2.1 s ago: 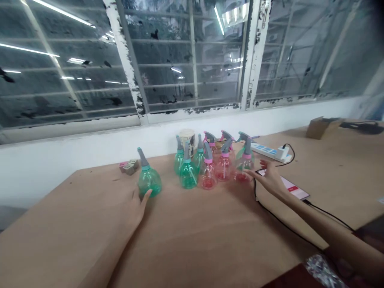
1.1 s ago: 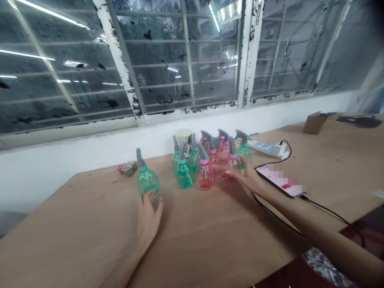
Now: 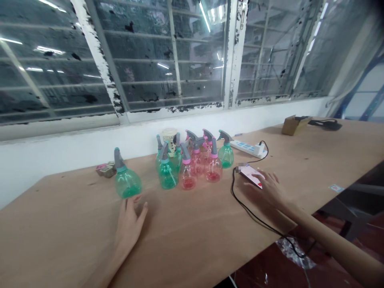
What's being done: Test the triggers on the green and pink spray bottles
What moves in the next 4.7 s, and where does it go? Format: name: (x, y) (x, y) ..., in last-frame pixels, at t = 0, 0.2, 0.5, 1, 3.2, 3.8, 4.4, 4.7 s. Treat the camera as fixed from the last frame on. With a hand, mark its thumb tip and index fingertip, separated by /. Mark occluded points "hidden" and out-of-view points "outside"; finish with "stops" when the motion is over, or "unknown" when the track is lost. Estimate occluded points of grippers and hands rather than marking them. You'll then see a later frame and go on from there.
pink spray bottle: (213, 169) (213, 169) (213, 169) (213, 169) (200, 176) (219, 188) (210, 195) (210, 191)
pink spray bottle: (188, 175) (188, 175) (188, 175) (188, 175) (188, 175) (176, 176) (167, 178) (167, 177)
left hand: (145, 203)/(141, 197) (143, 203)/(139, 198) (141, 206)/(134, 202) (169, 186)/(148, 177) (174, 193)/(166, 187) (184, 183)/(166, 173) (174, 183)/(154, 175) (171, 204)/(163, 191)
right hand: (248, 183)/(252, 176) (236, 178)/(238, 170) (212, 170)/(220, 154) (239, 148)/(239, 147) (193, 166)/(199, 158) (216, 177)/(214, 172) (199, 183)/(199, 170) (201, 175)/(197, 170)

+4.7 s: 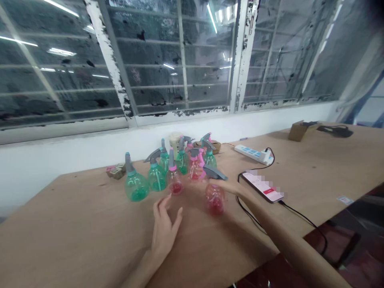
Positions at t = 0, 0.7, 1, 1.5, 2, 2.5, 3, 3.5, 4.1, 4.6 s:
pink spray bottle: (215, 197) (211, 193) (203, 195) (204, 199) (205, 203) (205, 202) (204, 202) (204, 202) (202, 202) (197, 202)
left hand: (178, 208)/(170, 195) (177, 215)/(176, 204) (179, 219)/(178, 208) (182, 224)/(181, 213) (182, 224)/(183, 218) (183, 224)/(184, 219) (183, 225)/(184, 221) (183, 225)/(186, 226) (184, 226)/(186, 226) (179, 219)/(180, 219)
right hand: (207, 181)/(203, 176) (205, 174)/(203, 169) (197, 177)/(195, 169) (198, 178)/(197, 174) (199, 178)/(203, 181) (198, 180)/(198, 176) (198, 181)/(199, 176) (197, 181)/(200, 178) (196, 178)/(201, 179) (190, 178)/(192, 174)

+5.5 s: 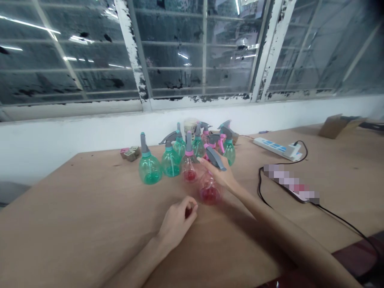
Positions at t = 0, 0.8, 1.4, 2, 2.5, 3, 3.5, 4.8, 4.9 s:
pink spray bottle: (209, 186) (215, 191) stops
left hand: (195, 208)/(197, 210) (194, 210)/(197, 213) (195, 211)/(197, 214) (196, 211)/(198, 214) (196, 212)/(198, 211) (196, 211)/(198, 211) (196, 211)/(198, 211) (188, 199)/(188, 195) (189, 199)/(188, 195)
right hand: (202, 161)/(207, 163) (206, 166)/(204, 159) (206, 166)/(205, 163) (208, 165)/(215, 169) (208, 166)/(207, 160) (207, 166)/(207, 161) (207, 165)/(214, 169) (207, 164)/(207, 160) (206, 165)/(207, 163)

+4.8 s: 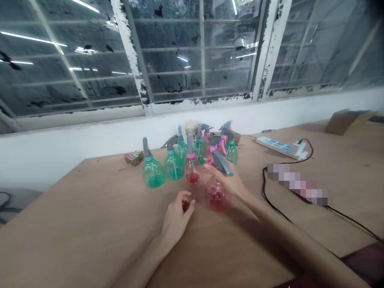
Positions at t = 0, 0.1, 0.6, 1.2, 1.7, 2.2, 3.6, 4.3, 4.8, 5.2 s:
pink spray bottle: (217, 192) (217, 192) (217, 192) (217, 193) (218, 193) (218, 190) (211, 197) (224, 201) (226, 187) (229, 191)
left hand: (191, 202)/(191, 197) (192, 202)/(191, 197) (192, 200)/(191, 197) (192, 202)/(191, 196) (189, 193)/(184, 185) (199, 171)/(181, 162) (221, 208)/(200, 188) (230, 220)/(213, 197) (184, 190)/(179, 184) (187, 194)/(186, 190)
right hand: (208, 167)/(208, 162) (207, 167)/(208, 165) (209, 167)/(209, 167) (208, 167)/(207, 162) (207, 168)/(206, 161) (210, 194)/(214, 173) (209, 191)/(215, 160) (222, 179)/(215, 167) (220, 164)/(219, 159) (219, 167)/(217, 162)

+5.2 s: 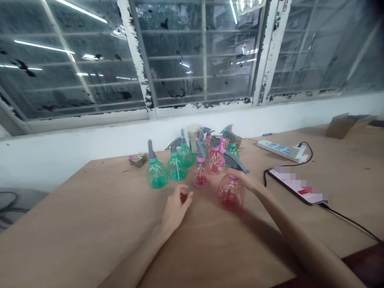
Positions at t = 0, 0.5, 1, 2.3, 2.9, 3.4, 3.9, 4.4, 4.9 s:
pink spray bottle: (201, 173) (199, 169) (198, 167) stops
left hand: (190, 194)/(189, 190) (206, 190)/(205, 182) (204, 194)/(203, 188) (203, 192)/(204, 192) (203, 192)/(204, 192) (197, 201)/(198, 196) (195, 206)/(196, 198) stops
right hand: (222, 168)/(219, 164) (222, 169)/(220, 161) (222, 168)/(220, 163) (222, 166)/(220, 161) (223, 167)/(222, 159) (228, 169)/(222, 158) (224, 167)/(221, 164) (224, 167)/(224, 171) (224, 167)/(222, 166)

